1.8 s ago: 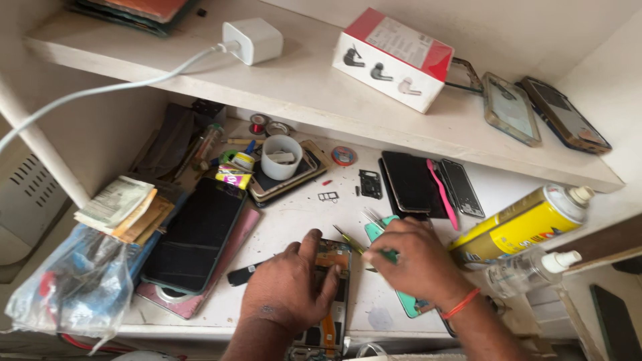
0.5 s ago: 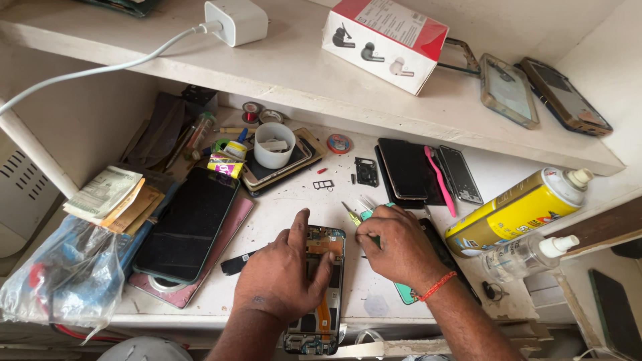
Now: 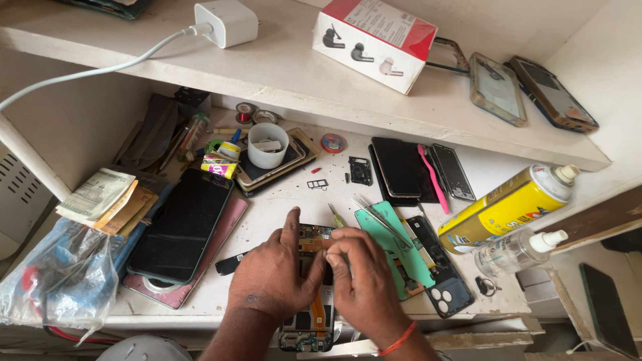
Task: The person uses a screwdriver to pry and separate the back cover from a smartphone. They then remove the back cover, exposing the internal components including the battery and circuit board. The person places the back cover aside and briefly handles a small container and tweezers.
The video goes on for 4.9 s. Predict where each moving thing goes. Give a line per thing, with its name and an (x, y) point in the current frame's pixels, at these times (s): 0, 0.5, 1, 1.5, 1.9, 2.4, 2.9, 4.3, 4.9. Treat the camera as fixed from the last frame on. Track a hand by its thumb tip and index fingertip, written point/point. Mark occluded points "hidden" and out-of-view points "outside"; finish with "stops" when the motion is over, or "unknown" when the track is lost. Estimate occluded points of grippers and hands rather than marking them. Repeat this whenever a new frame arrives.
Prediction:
left hand: (323, 258)/(288, 207) (318, 255)/(293, 212) (298, 292)/(295, 251) (286, 296)/(293, 259) (285, 294)/(292, 256) (286, 294)/(292, 255) (289, 293)/(292, 258) (277, 279)/(295, 252) (282, 289)/(284, 252)

